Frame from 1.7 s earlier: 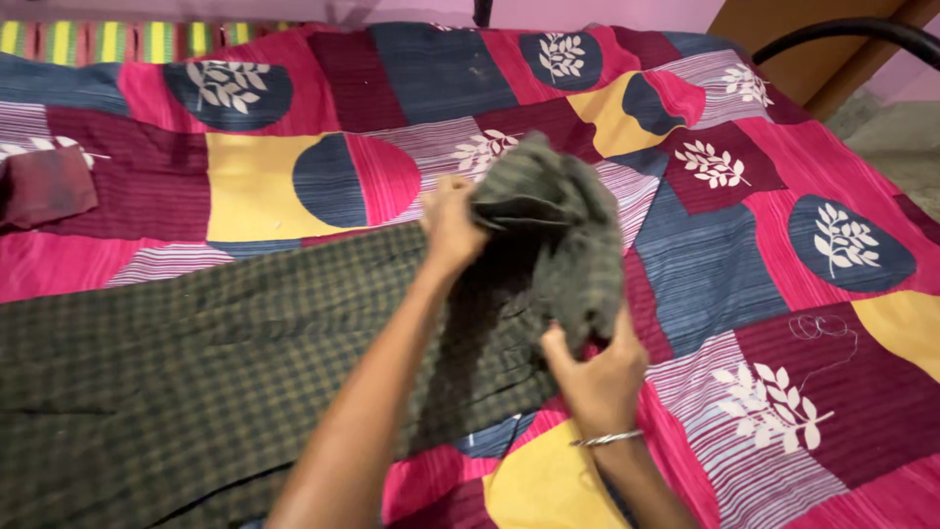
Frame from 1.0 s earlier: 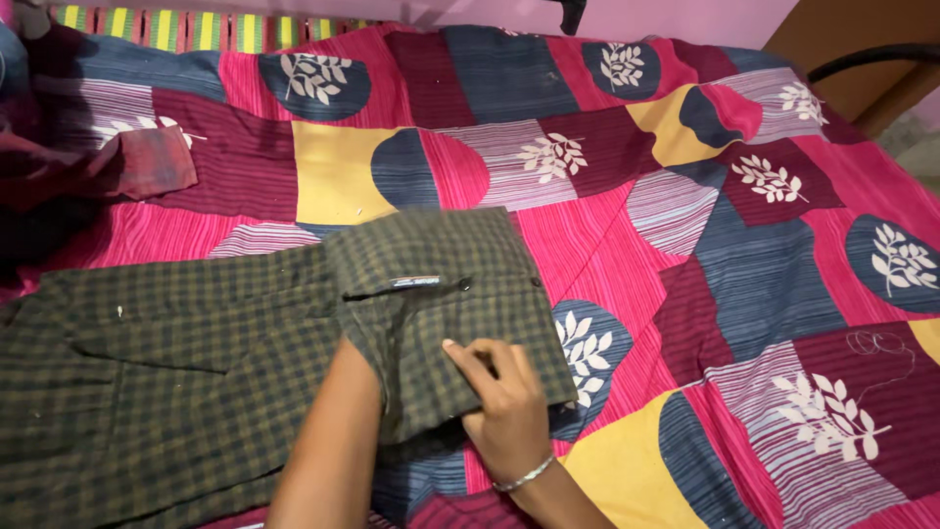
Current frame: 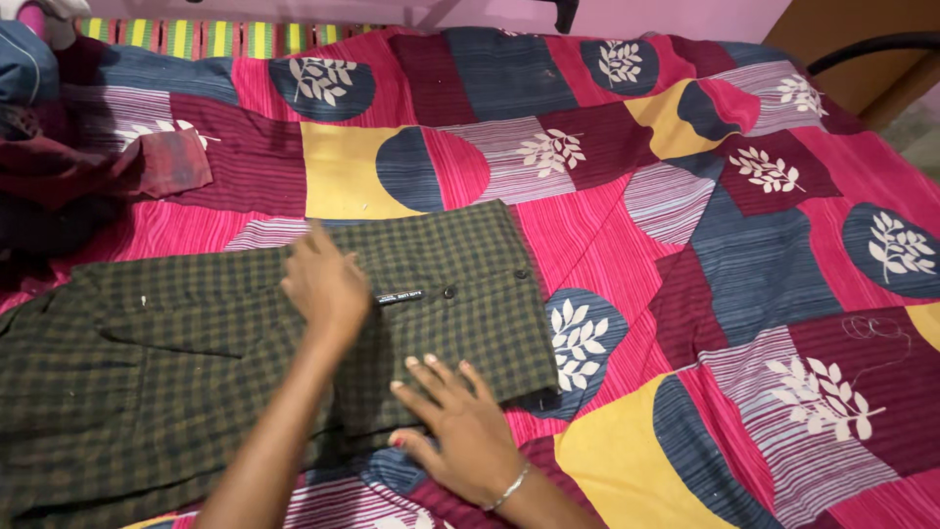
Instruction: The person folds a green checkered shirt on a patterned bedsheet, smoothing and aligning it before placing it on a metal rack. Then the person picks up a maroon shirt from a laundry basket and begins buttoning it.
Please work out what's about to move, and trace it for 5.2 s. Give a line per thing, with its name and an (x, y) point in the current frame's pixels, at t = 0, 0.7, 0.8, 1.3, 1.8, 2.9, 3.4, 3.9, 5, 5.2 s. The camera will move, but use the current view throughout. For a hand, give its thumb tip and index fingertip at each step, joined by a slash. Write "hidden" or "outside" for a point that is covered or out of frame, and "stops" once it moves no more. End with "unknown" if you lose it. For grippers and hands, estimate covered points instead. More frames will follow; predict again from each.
green checkered shirt: (272, 353) (285, 350) (283, 354) (274, 353) (275, 353) (277, 356) (278, 356) (269, 356) (295, 357) (288, 357)
left hand: (352, 260)/(311, 227) (438, 320)/(406, 275) (439, 322)/(407, 276) (438, 323)/(404, 279) (432, 330)/(398, 284) (454, 304)/(447, 292) (408, 319)/(387, 311) (373, 306)/(369, 275) (479, 250)/(455, 217) (415, 246)/(389, 216)
right hand: (394, 440)/(396, 385) (559, 373)/(545, 306) (571, 381)/(552, 309) (563, 379)/(539, 314) (484, 310)/(498, 266) (482, 306)/(505, 266) (483, 307)/(506, 267) (483, 307)/(514, 265) stops

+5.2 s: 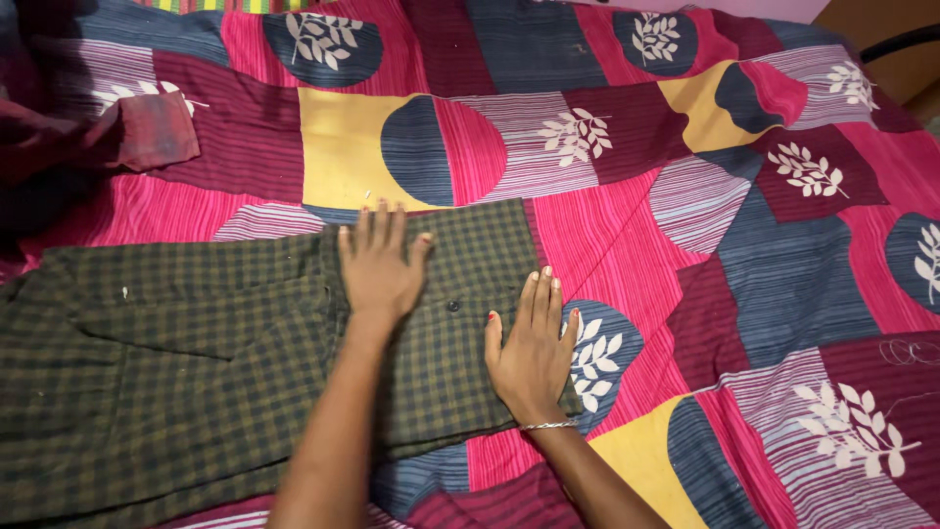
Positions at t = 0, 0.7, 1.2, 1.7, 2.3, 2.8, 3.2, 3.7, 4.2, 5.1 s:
green checkered shirt: (279, 360) (267, 364) (263, 358) (260, 351) (238, 346) (234, 352) (251, 352) (256, 348) (253, 348) (200, 351)
left hand: (424, 237)/(396, 200) (382, 280)/(363, 241) (484, 309)/(465, 263) (475, 313)/(460, 264) (439, 330)/(414, 278) (446, 349)/(417, 298) (384, 357)/(340, 304) (461, 306)/(423, 254) (544, 265)/(509, 243) (178, 275)/(178, 286)
right hand: (494, 315)/(537, 274) (493, 315)/(515, 271) (492, 309)/(515, 268) (491, 227)/(510, 198) (532, 344)/(569, 300) (477, 363)/(493, 305) (458, 356)/(471, 302) (517, 349)/(563, 309) (526, 350)/(561, 318) (203, 498)/(168, 458)

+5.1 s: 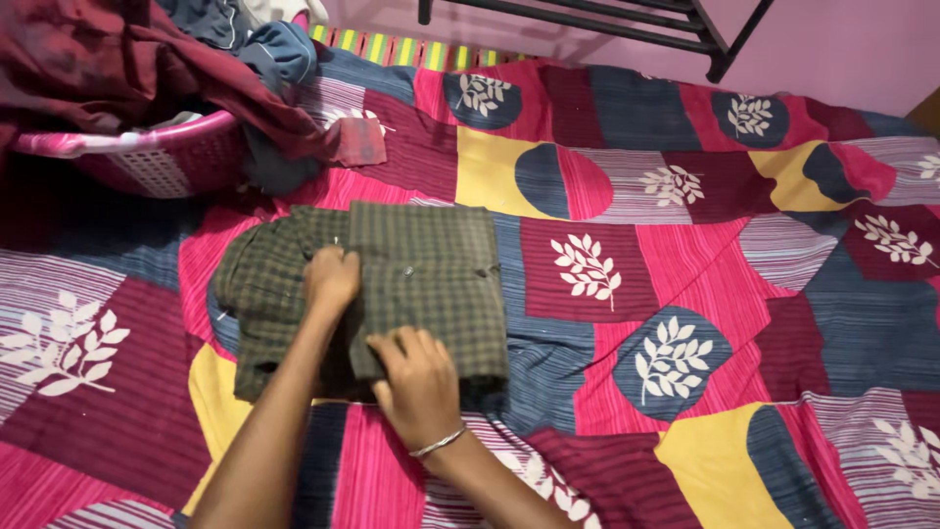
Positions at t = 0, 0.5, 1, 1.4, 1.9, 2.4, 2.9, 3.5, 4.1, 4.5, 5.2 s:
green checkered shirt: (374, 297) (344, 287) (333, 306) (313, 302) (322, 298) (341, 297) (373, 303) (448, 274) (521, 344) (532, 367) (516, 365)
left hand: (354, 251)/(347, 261) (284, 229)/(273, 234) (248, 267)/(235, 266) (251, 313)/(193, 312) (241, 345)/(233, 380) (258, 338)/(252, 353) (312, 380)/(317, 394) (357, 291)/(360, 274) (439, 419)/(422, 407) (538, 406)/(496, 361) (640, 450)/(571, 360)
right hand: (385, 379)/(376, 340) (274, 360)/(264, 326) (232, 383)/(230, 370) (370, 341)/(391, 309) (406, 322)/(414, 323) (436, 314)/(432, 316) (483, 307)/(476, 310) (554, 279)/(545, 277) (634, 414)/(630, 384) (646, 385)/(644, 375) (635, 352)/(627, 345)

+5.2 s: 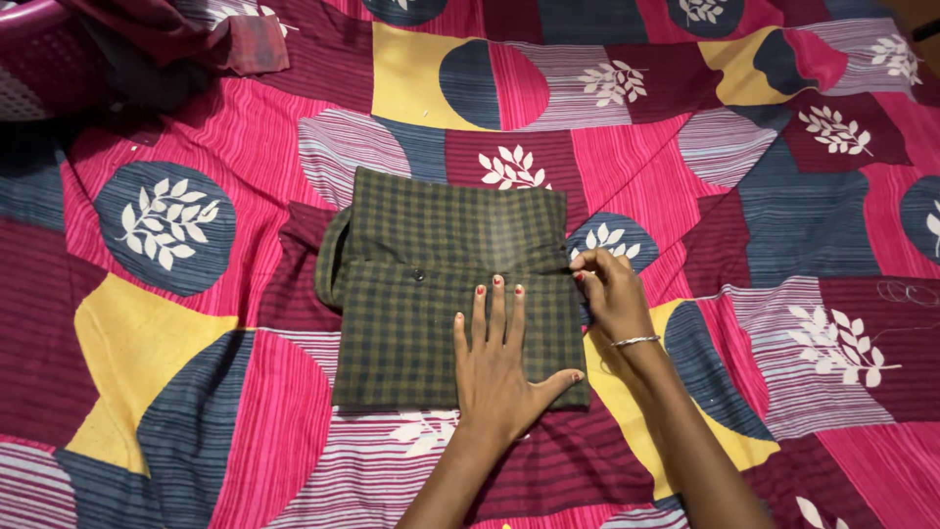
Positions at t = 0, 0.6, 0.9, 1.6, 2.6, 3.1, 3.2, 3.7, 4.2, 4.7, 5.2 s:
small white paper scrap: hidden hidden hidden (571, 296) (564, 278) (598, 275) (639, 268) (666, 230) stops
left hand: (581, 375)/(513, 285) (579, 374)/(515, 285) (580, 373)/(516, 286) (530, 286)/(548, 267) (543, 284)/(539, 279) (551, 283)/(539, 283) (553, 283)/(539, 285) (552, 283)/(541, 285) (562, 287)/(562, 280) (583, 280)/(561, 274) (570, 267)/(570, 220)
right hand: (586, 272)/(578, 264) (575, 269)/(567, 261) (568, 287)/(563, 280) (564, 302)/(566, 289) (571, 291)/(579, 279) (599, 270)/(592, 270) (633, 272)/(646, 260) (563, 311)/(564, 305) (577, 294)/(576, 291) (580, 292)/(579, 280) (574, 292)/(574, 288)

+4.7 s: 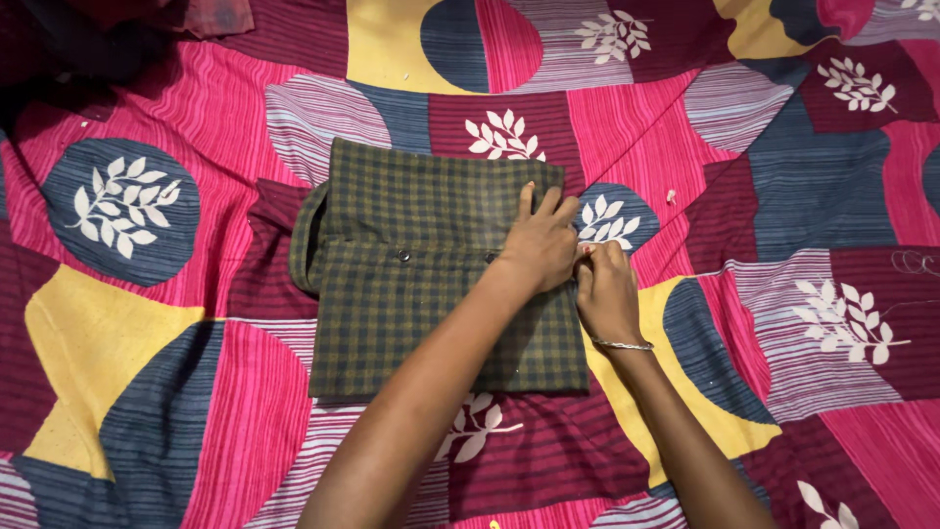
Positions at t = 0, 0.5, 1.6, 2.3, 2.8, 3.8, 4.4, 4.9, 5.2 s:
green checkered shirt: (444, 270) (445, 273) (446, 271) (519, 275) (546, 348) (466, 299) (471, 294) stops
left hand: (587, 252)/(564, 247) (572, 240)/(572, 189) (576, 358)/(542, 262) (515, 390)/(516, 282) (465, 242)/(480, 227) (392, 242)/(341, 196) (435, 210)/(429, 159) (465, 195)/(440, 193) (459, 200)/(443, 198)
right hand: (583, 265)/(582, 253) (577, 266)/(577, 261) (554, 243)/(571, 275) (693, 141)/(678, 153) (628, 98)/(638, 112) (535, 227)/(533, 196) (467, 186)/(468, 180) (479, 190)/(479, 180) (476, 194)/(473, 185)

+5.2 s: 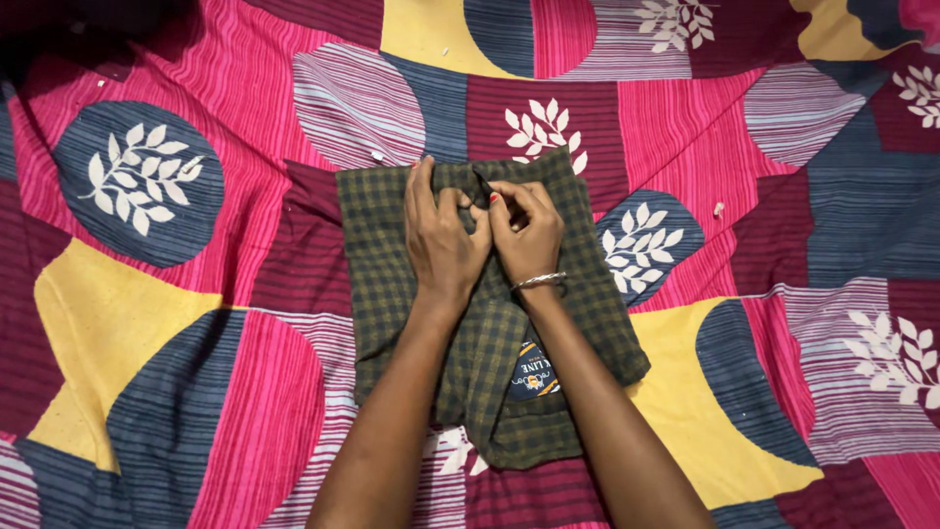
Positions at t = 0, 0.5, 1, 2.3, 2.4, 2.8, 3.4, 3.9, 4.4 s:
left hand: (477, 202)/(459, 200) (466, 196)/(456, 193) (468, 196)/(456, 190) (489, 213)/(464, 162) (490, 213)/(465, 161) (503, 208)/(482, 153) (500, 207)/(480, 152) (502, 207)/(480, 151) (485, 248)/(455, 189)
right hand: (497, 196)/(495, 185) (490, 205)/(481, 182) (497, 204)/(490, 187) (548, 184)/(567, 159) (545, 170)/(562, 160) (574, 156)/(585, 162) (567, 177)/(578, 181) (566, 180)/(576, 178) (546, 221)/(573, 179)

